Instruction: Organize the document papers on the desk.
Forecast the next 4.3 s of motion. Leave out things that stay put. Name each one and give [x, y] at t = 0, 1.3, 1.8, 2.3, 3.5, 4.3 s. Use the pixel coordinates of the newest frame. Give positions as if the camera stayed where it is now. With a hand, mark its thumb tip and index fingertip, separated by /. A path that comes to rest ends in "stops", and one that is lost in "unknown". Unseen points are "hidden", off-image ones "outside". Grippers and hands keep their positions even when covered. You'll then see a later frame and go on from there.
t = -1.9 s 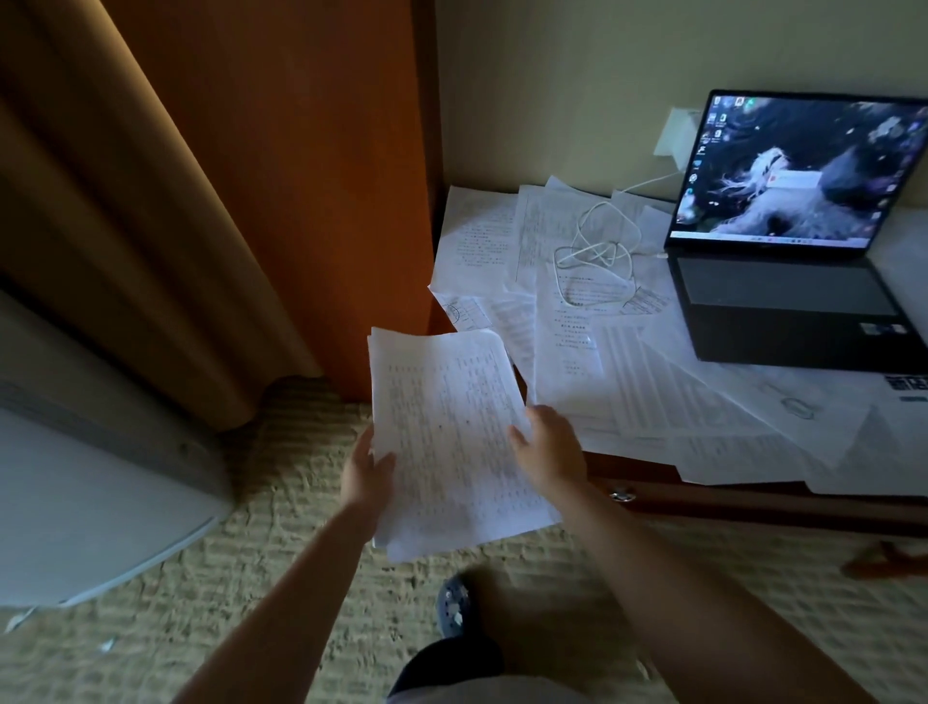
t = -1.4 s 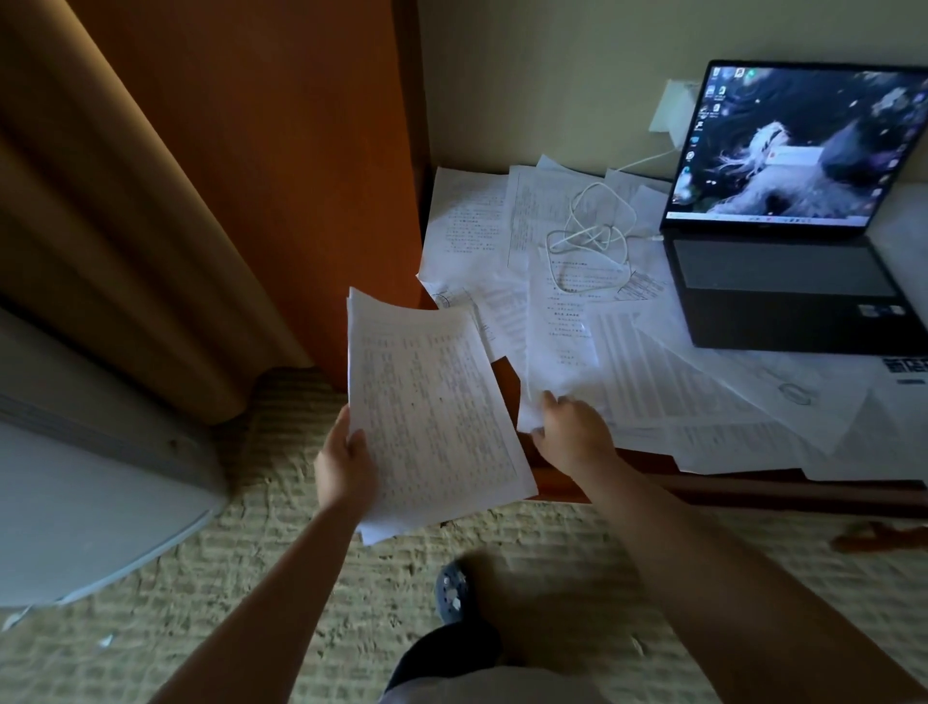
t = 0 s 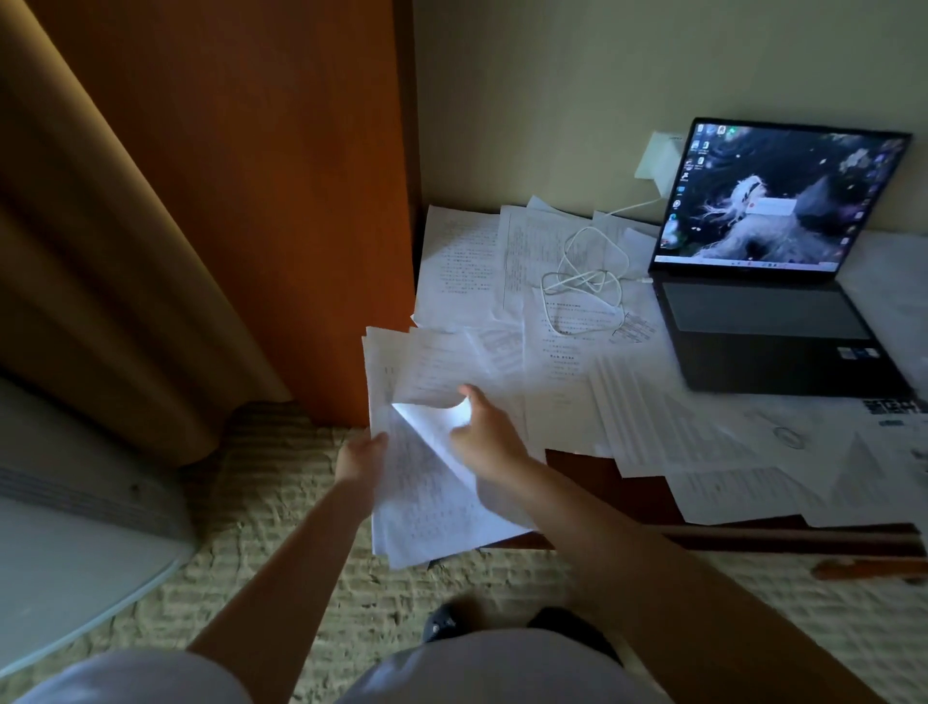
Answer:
stack of white papers: [432, 464] [430, 445] [430, 442] [432, 439] [436, 408] [456, 348]
printed text sheet: [457, 406] [430, 445] [430, 442] [432, 436] hidden hidden
text sheet with bold headings: [563, 370] [563, 370] [567, 369] [551, 374] [439, 420] [456, 340]
left hand: [390, 435]/[396, 437] [378, 426]/[359, 412] [384, 440]/[364, 427] [383, 437]/[369, 414] [406, 421]/[395, 397] [427, 320]/[392, 289]
right hand: [461, 427]/[454, 395] [472, 382]/[477, 398] [501, 387]/[515, 371] [540, 432]/[531, 414] [496, 375]/[520, 362] [563, 226]/[555, 253]

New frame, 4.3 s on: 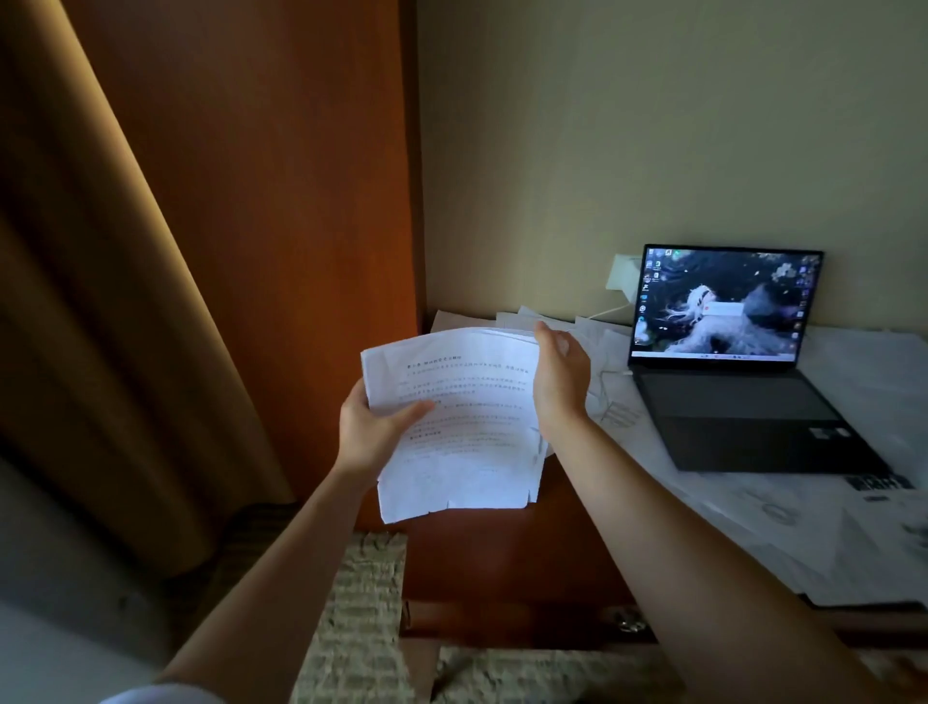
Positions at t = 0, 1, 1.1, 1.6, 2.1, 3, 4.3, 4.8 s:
stack of white papers: [458, 424] [475, 426] [478, 420] [490, 547] [487, 529] [416, 505] [392, 518] [450, 525]
text sheet with bold headings: [458, 424] [475, 426] [478, 420] [490, 547] [487, 528] [419, 495] [392, 509] hidden
stamped table sheet: [491, 423] [491, 423] [491, 423] [491, 423] [491, 423] [528, 412] [501, 412] [437, 445]
left hand: [434, 400]/[405, 376] [447, 424]/[434, 408] [445, 417]/[434, 407] [435, 526]/[429, 518] [423, 495]/[441, 470] [354, 463]/[360, 444] [354, 494]/[340, 489] [395, 482]/[400, 483]
right hand: [540, 324]/[535, 344] [503, 410]/[511, 402] [505, 405]/[513, 399] [534, 512]/[536, 501] [546, 515]/[538, 504] [496, 491]/[480, 432] [492, 449]/[491, 427] [487, 502]/[466, 506]

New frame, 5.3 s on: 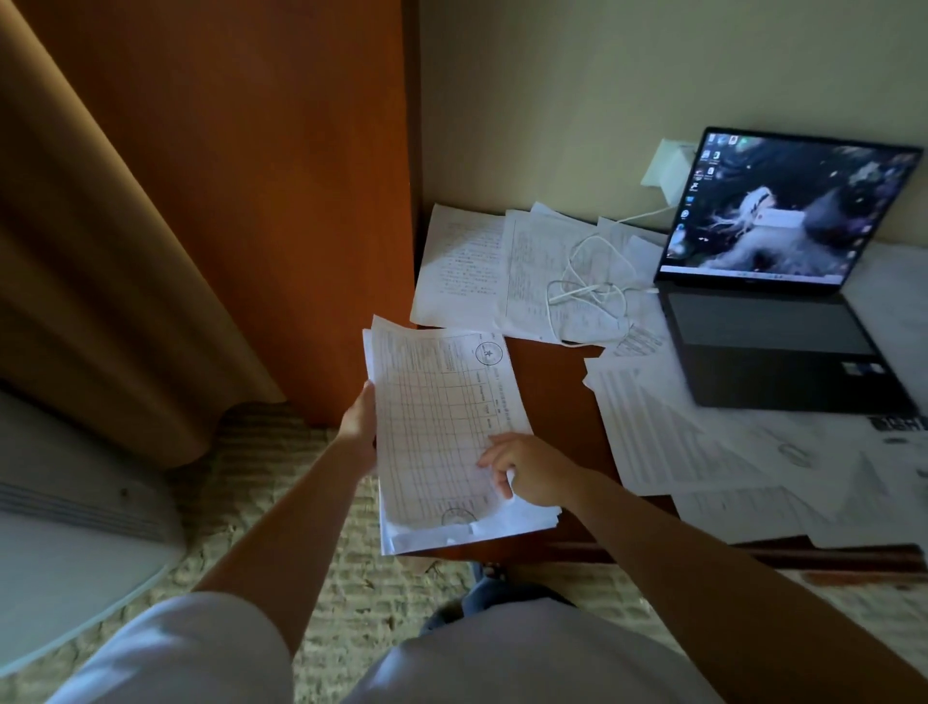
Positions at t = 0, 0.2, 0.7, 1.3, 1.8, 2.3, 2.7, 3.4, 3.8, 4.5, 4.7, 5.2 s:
stack of white papers: [450, 447] [451, 442] [459, 426] [451, 422] [437, 434] [474, 434] [471, 430] [450, 422] [452, 416] [461, 423] [456, 415] [449, 398]
stamped table sheet: [442, 428] [448, 431] [472, 388] [474, 345] [461, 365] hidden hidden hidden hidden hidden hidden hidden
filled-in form sheet: [555, 279] [555, 279] [555, 279] [559, 274] [563, 265] [478, 399] [477, 418] [451, 419] [453, 413] hidden hidden hidden
sheet with text paragraphs: [461, 269] [461, 269] [461, 269] [461, 269] [461, 269] [461, 269] [461, 269] [490, 245] [492, 245] [454, 388] [450, 383] [446, 399]
left hand: [380, 381]/[405, 403] [376, 361]/[410, 396] [406, 385]/[401, 384] [399, 377]/[400, 375] [383, 391]/[389, 387] [414, 365]/[425, 378] [423, 391]/[418, 388] [399, 359]/[385, 377] [399, 359]/[392, 374] [410, 359]/[410, 370] [408, 382]/[402, 370] [407, 379]/[394, 367]
right hand: [516, 481]/[507, 494] [516, 486]/[495, 496] [485, 377]/[492, 369] [512, 337]/[505, 301] [534, 295]/[528, 289] [450, 426]/[449, 435] [429, 435]/[449, 452] [524, 335]/[514, 299] [516, 305]/[509, 271] [483, 462]/[473, 465] [458, 423]/[460, 411] [503, 343]/[506, 331]

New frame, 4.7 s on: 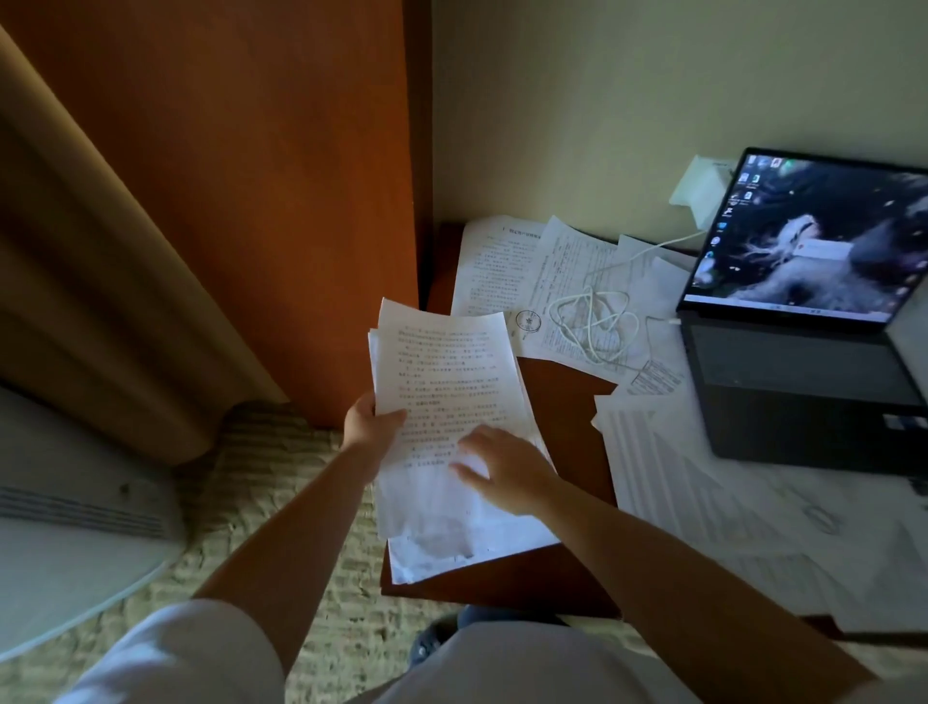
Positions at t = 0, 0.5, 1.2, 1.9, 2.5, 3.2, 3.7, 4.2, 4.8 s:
stack of white papers: [452, 453] [446, 431] [443, 416] [435, 443] [447, 551] [425, 555] [426, 553] [428, 472] [491, 399]
sheet with text paragraphs: [450, 414] [447, 418] [444, 395] [435, 422] hidden hidden hidden hidden hidden
stamped table sheet and text page: [544, 290] [544, 290] [548, 276] [539, 256] [463, 428] [452, 448] [458, 449] [426, 464] [490, 403]
left hand: [403, 416]/[397, 401] [402, 411]/[389, 397] [402, 397]/[389, 382] [390, 422]/[383, 405] [378, 433]/[388, 440] [387, 472]/[374, 446] [383, 458]/[376, 444] [380, 461]/[383, 435] [449, 370]/[408, 325]
right hand: [452, 467]/[456, 451] [508, 375]/[511, 362] [516, 354]/[525, 316] [540, 321]/[539, 304] [476, 487]/[461, 458] [464, 524]/[462, 476] [453, 499]/[447, 460] [456, 453]/[479, 416] [575, 349]/[633, 324]

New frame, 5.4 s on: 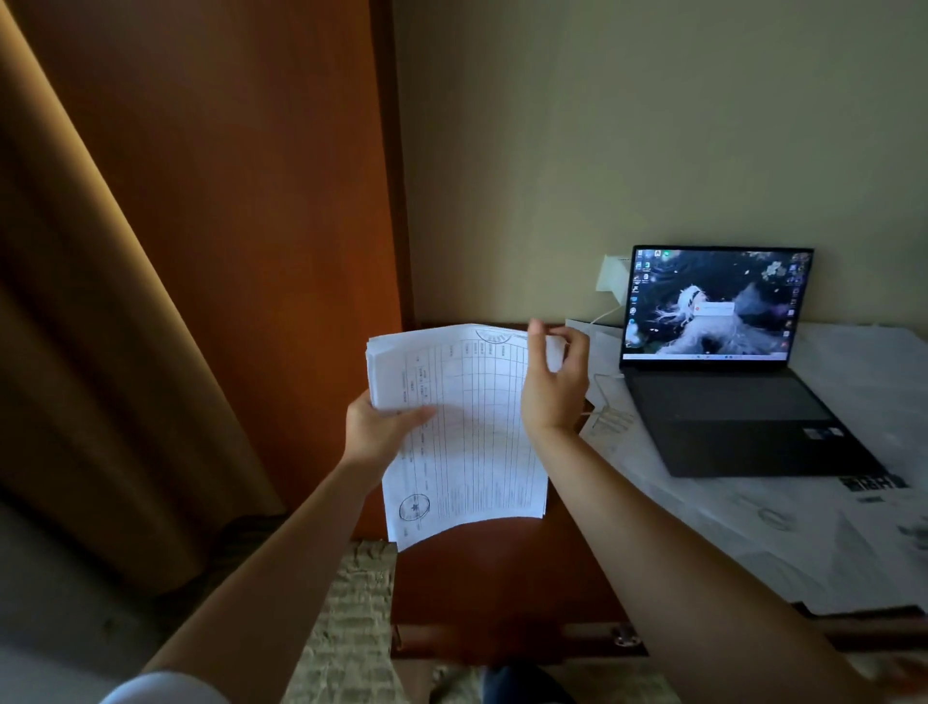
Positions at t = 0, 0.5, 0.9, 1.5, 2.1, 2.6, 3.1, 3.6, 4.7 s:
stack of white papers: [464, 433] [455, 425] [456, 418] [469, 509] [473, 508] [479, 510] [491, 496] stops
stamped table sheet and text page: [464, 433] [455, 426] [456, 420] [470, 514] [476, 513] [477, 510] hidden hidden hidden
densely printed sheet: [639, 505] [639, 505] [639, 505] [639, 505] [639, 505] [639, 505] [648, 496] [676, 471] [709, 567]
left hand: [436, 408]/[417, 389] [423, 432]/[408, 423] [428, 450]/[411, 444] [388, 527]/[408, 503] [403, 522]/[414, 487] [471, 536]/[468, 492] [593, 561]/[595, 539] [626, 520]/[629, 531] [631, 620]/[633, 615]
right hand: [538, 324]/[545, 336] [487, 415]/[501, 402] [491, 445]/[501, 436] [536, 512]/[533, 501] [536, 516]/[551, 501] [540, 525]/[544, 505] [634, 559]/[637, 522] [704, 522]/[705, 545] [710, 607]/[683, 597]

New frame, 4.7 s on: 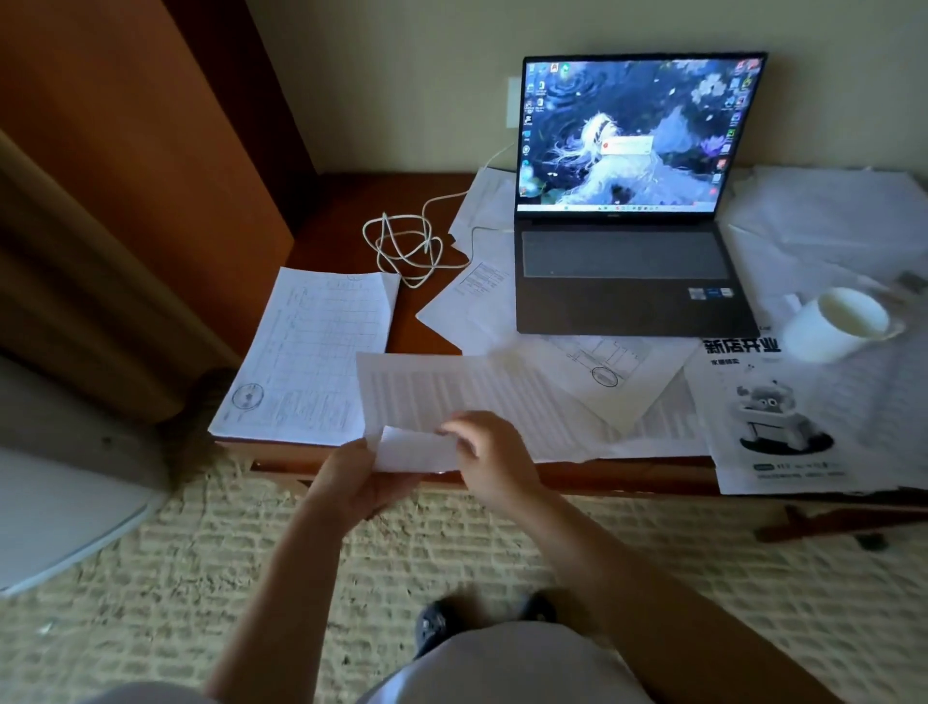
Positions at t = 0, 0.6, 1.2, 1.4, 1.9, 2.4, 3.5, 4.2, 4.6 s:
densely printed sheet: [464, 406] [336, 391] [308, 423] [279, 414] [311, 485] hidden hidden hidden hidden
text sheet with two round stamps: [609, 433] [552, 411] [460, 395] [431, 423] [387, 412] [373, 434] [380, 372] [442, 399] [473, 424]
left hand: [386, 446]/[398, 444] [307, 472]/[303, 458] [312, 477]/[310, 459] [311, 466]/[322, 451] [296, 448]/[306, 433] [273, 467]/[284, 460] [324, 436]/[338, 407] [353, 446]/[375, 400] [377, 446]/[398, 426]
right hand: [460, 439]/[440, 431] [495, 453]/[501, 414] [345, 442]/[344, 424] [319, 492]/[305, 480] [325, 489]/[317, 486] [427, 381]/[459, 363] [501, 358]/[494, 343] [496, 368]/[494, 373] [593, 385]/[593, 384]

